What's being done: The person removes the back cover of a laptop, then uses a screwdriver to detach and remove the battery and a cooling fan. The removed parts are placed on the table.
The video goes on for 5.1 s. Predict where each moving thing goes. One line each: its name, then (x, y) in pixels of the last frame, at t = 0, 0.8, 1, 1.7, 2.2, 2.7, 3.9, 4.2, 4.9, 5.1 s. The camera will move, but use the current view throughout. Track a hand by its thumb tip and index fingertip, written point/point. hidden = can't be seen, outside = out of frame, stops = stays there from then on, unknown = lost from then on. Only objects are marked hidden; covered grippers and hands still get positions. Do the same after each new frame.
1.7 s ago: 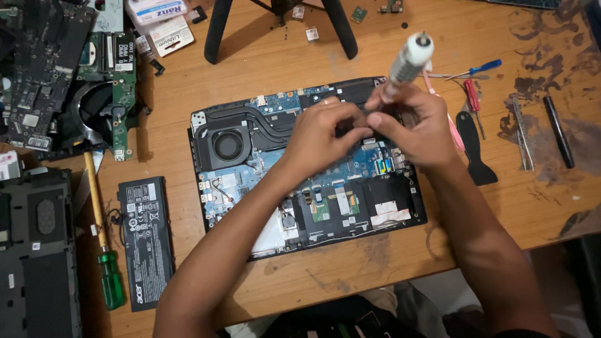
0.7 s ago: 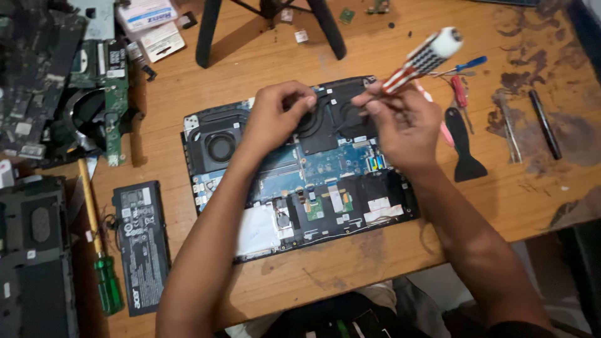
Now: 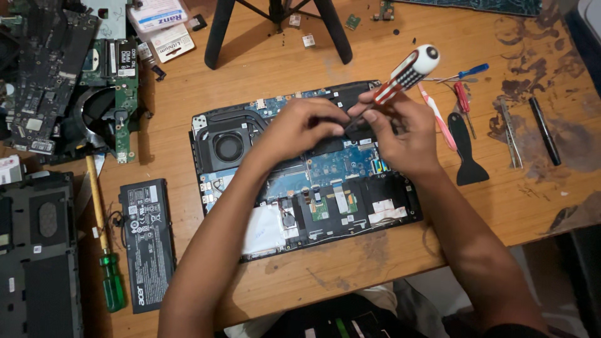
screwdriver with stars-and-stripes handle: (383, 96) (362, 94) (360, 91) (363, 94) (367, 99) (366, 96) (357, 102) (358, 100) (346, 109) (340, 113)
left hand: (339, 133)/(344, 122) (344, 136)/(338, 125) (350, 128)/(346, 120) (346, 128)/(343, 125) (344, 125)/(339, 122) (351, 133)/(343, 120) (341, 133)/(342, 125) (332, 143)/(331, 132) (321, 146)/(322, 134) (318, 151)/(317, 139)
right hand: (368, 110)/(363, 96) (351, 110)/(356, 100) (350, 103)/(344, 100) (354, 102)/(344, 99) (344, 117)/(352, 99) (355, 107)/(347, 103) (355, 111)/(353, 106) (346, 114)/(343, 104) (335, 123)/(332, 114) (330, 126)/(327, 118)

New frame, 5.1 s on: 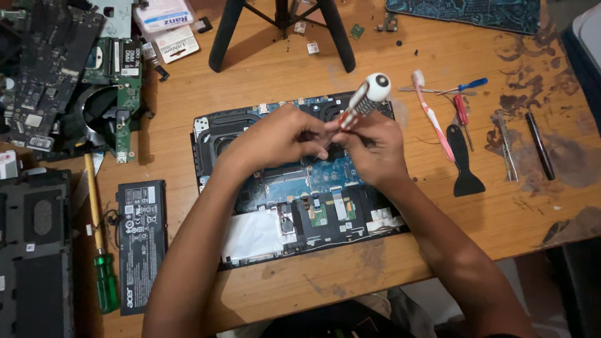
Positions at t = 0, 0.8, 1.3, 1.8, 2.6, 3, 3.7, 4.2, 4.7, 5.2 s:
screwdriver with stars-and-stripes handle: (347, 120) (323, 112) (325, 128) (323, 128) (323, 126) (316, 123) (327, 115) (407, 65) (395, 72) (381, 71)
left hand: (323, 157)/(322, 145) (326, 153)/(315, 137) (327, 156)/(325, 142) (327, 158)/(322, 144) (319, 151)/(316, 135) (319, 148)/(308, 141) (324, 149)/(321, 134) (334, 157)/(313, 102) (327, 156)/(295, 92) (329, 158)/(297, 97)
right hand: (336, 134)/(334, 125) (330, 134)/(326, 116) (324, 133)/(316, 126) (320, 140)/(319, 135) (316, 142)/(315, 132) (319, 138)/(317, 130) (325, 131)/(316, 125) (374, 87)/(368, 83) (368, 81)/(362, 79) (355, 81)/(349, 78)

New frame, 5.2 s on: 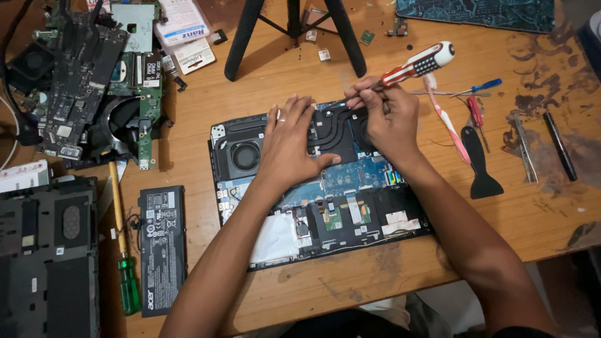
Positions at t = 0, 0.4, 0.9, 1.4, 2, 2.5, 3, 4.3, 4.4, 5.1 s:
screwdriver with stars-and-stripes handle: (390, 79) (347, 61) (314, 56) (316, 56) (310, 56) (317, 57) (306, 56) (335, 60) (327, 67) (316, 83)
left hand: (340, 164)/(309, 105) (338, 161)/(310, 105) (317, 104)/(315, 92) (312, 96)/(318, 80) (313, 95)/(317, 86) (321, 99)/(317, 81) (314, 98)/(318, 91) (304, 112)/(307, 105) (307, 130)/(311, 116) (309, 135)/(309, 121)
right hand: (365, 88)/(359, 85) (340, 82)/(336, 77) (318, 76)/(314, 78) (309, 82)/(319, 81) (309, 83)/(313, 76) (317, 79)/(316, 80) (322, 92)/(327, 76) (329, 85)/(325, 87) (324, 92)/(322, 95) (316, 107)/(312, 103)

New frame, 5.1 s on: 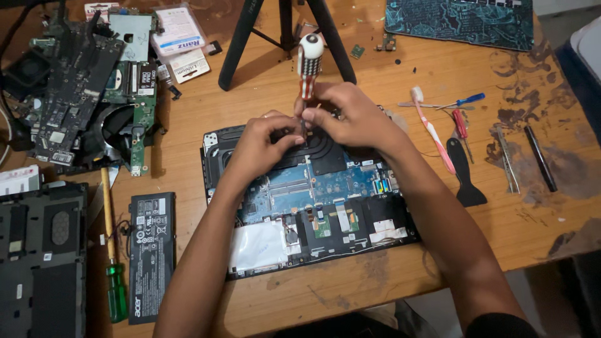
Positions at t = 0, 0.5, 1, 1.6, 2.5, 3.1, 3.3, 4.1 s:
screwdriver with stars-and-stripes handle: (306, 91) (301, 103) (309, 97) (306, 99) (308, 106) (309, 110) (303, 112) (303, 106)
left hand: (301, 142)/(301, 128) (305, 141)/(297, 130) (307, 137)/(308, 129) (307, 137)/(296, 124) (308, 151)/(303, 142) (313, 154)/(306, 145) (309, 148)/(294, 145) (311, 151)/(297, 143)

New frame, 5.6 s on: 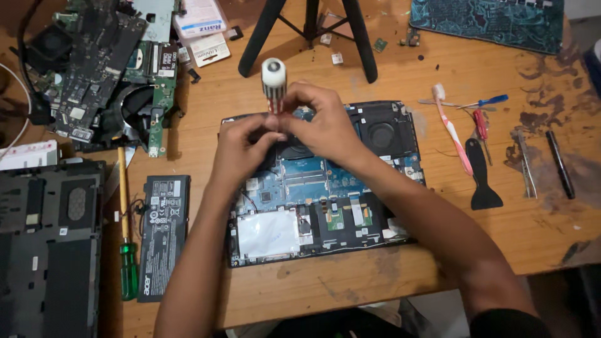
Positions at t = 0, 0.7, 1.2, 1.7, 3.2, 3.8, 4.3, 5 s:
screwdriver with stars-and-stripes handle: (275, 106) (277, 100) (279, 98) (277, 111) (278, 116) (501, 72) (520, 158) (504, 160)
left hand: (282, 134)/(275, 124) (285, 133)/(282, 112) (287, 135)/(280, 115) (280, 148)/(280, 138) (283, 144)/(277, 134) (280, 140)/(270, 130) (281, 140)/(273, 132) (287, 143)/(280, 137)
right hand: (273, 122)/(278, 114) (278, 114)/(279, 91) (283, 113)/(274, 104) (283, 123)/(272, 115) (279, 133)/(275, 124) (497, 97)/(506, 98) (514, 170)/(523, 173) (401, 148)/(406, 142)

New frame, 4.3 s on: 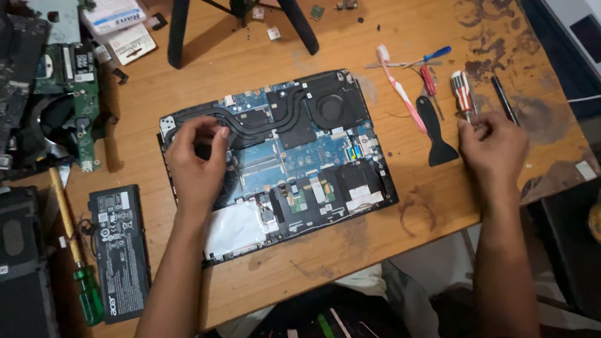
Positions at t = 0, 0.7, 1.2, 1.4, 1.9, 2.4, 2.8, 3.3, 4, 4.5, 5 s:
screwdriver with stars-and-stripes handle: (468, 113) (451, 117) stops
left hand: (224, 130)/(214, 122) (231, 132)/(222, 127) (230, 133)/(224, 130) (232, 133)/(224, 130) (233, 134)/(224, 129) (232, 133)/(226, 129) (234, 134)/(225, 129) stops
right hand: (464, 125)/(472, 127) (350, 120)/(353, 113) (325, 129)/(325, 122) (324, 134)/(323, 131) (317, 136)/(316, 131) (317, 135)/(319, 134) (318, 137)/(320, 136) (317, 134)/(324, 136) (321, 140)/(325, 134) (322, 131)/(319, 129) (319, 135)/(321, 131)

